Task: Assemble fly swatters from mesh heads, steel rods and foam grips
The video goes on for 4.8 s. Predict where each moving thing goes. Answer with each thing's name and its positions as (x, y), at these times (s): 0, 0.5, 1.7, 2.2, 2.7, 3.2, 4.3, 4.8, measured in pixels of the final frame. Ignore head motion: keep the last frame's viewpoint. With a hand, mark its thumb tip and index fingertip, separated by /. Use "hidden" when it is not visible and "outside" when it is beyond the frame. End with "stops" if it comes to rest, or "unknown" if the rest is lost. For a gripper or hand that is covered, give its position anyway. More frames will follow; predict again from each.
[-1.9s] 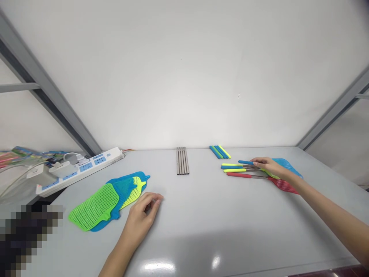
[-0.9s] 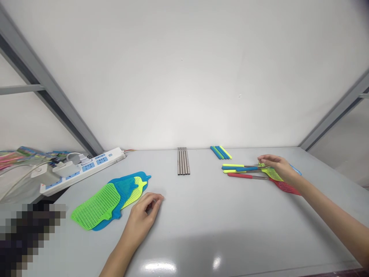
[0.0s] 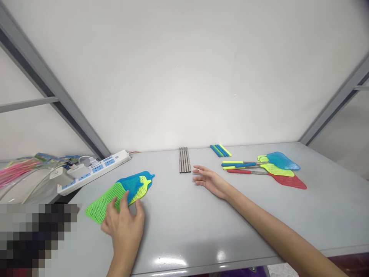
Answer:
green mesh swatter head: (107, 202) (115, 199) (139, 190) (142, 191) (144, 191) (137, 193) (176, 208) (175, 208)
steel rod: (189, 159) (189, 159) (194, 158) (193, 158) (196, 157) (198, 160) (233, 202) (233, 203)
left hand: (139, 200)/(131, 193) (142, 202)/(135, 195) (150, 196)/(147, 191) (160, 193)/(145, 179) (156, 192)/(143, 180) (148, 194)/(150, 181) (181, 228)/(199, 203) unknown
right hand: (202, 171)/(196, 166) (200, 169)/(196, 161) (217, 162)/(210, 157) (205, 168)/(202, 160) (207, 166)/(209, 161) (210, 168)/(212, 163) (253, 182)/(244, 183) (236, 190)/(227, 192)

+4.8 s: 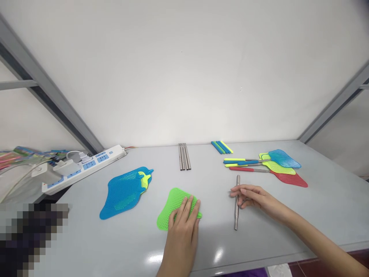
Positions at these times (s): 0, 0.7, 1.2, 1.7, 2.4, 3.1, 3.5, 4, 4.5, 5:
green mesh swatter head: (177, 208) (176, 208) (176, 209) (174, 210) (189, 226) (203, 220) (201, 222) (205, 217) (204, 220) (204, 221)
steel rod: (237, 202) (213, 181) (213, 177) (218, 176) (210, 183) (215, 180) (217, 180) (217, 179) (219, 179) (220, 180)
right hand: (242, 189)/(232, 190) (237, 177)/(228, 173) (220, 176)/(217, 173) (227, 174)/(224, 179) (215, 174)/(212, 180) (224, 170)/(220, 170) (226, 169)/(223, 169) stops

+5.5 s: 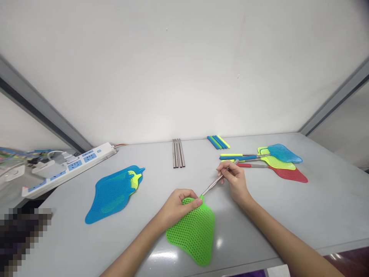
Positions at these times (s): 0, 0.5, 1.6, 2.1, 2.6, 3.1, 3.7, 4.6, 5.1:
green mesh swatter head: (193, 230) (192, 234) (188, 239) (189, 238) (189, 237) (188, 238) stops
steel rod: (217, 181) (219, 180) (217, 185) (216, 185) (217, 183) (217, 186) (217, 188) stops
left hand: (202, 200)/(200, 208) (204, 204)/(201, 211) (204, 208)/(200, 216) (204, 209)/(210, 200) (205, 209)/(209, 203) (205, 211)/(203, 219) stops
right hand: (223, 169)/(220, 171) (221, 170)/(217, 172) (216, 175)/(213, 177) (217, 173)/(223, 153) (230, 160)/(229, 157) (234, 158)/(232, 164) (233, 158)/(235, 168) (233, 160)/(236, 170) (231, 161)/(236, 170)

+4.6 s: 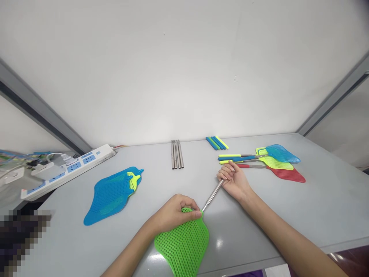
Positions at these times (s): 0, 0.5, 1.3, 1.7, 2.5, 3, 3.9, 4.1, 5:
green mesh swatter head: (184, 242) (184, 242) (185, 216) (182, 191) (182, 200) (182, 201) (183, 199) (182, 199) (183, 202)
steel rod: (216, 191) (216, 191) (221, 182) (220, 176) (220, 178) stops
left hand: (202, 214)/(202, 220) (202, 215)/(202, 219) (169, 175)/(189, 184) (169, 177)/(179, 173) (176, 183)/(185, 183) (176, 182)/(183, 183) (175, 182)/(187, 181) (176, 182)/(187, 182) (179, 186)/(189, 186)
right hand: (230, 160)/(234, 171) (229, 161)/(234, 171) (237, 159)/(244, 168) (245, 159)/(250, 170) (242, 161)/(247, 170) stops

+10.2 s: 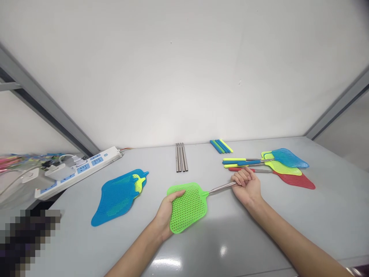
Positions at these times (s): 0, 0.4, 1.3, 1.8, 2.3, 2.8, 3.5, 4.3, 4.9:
green mesh swatter head: (187, 207) (187, 208) (189, 201) (193, 204) (194, 214) (195, 209) (191, 210) (190, 206) (191, 210)
steel rod: (225, 186) (225, 188) (227, 182) (231, 182) (229, 182) (229, 180) (227, 182) (225, 180) (228, 187)
left hand: (186, 192)/(193, 193) (186, 193)/(192, 194) (187, 192)/(194, 189) (191, 195)/(196, 187) (197, 200)/(200, 197) (198, 197)/(196, 191) (195, 197)/(194, 190) (193, 194)/(194, 190) (195, 195)/(197, 190)
right hand: (245, 167)/(250, 180) (245, 169)/(250, 181) (247, 164)/(251, 175) (252, 161)/(254, 173) (244, 160)/(250, 172) (244, 158)/(247, 171) (243, 162)/(247, 175) (243, 161)/(247, 173) (248, 167)/(251, 180)

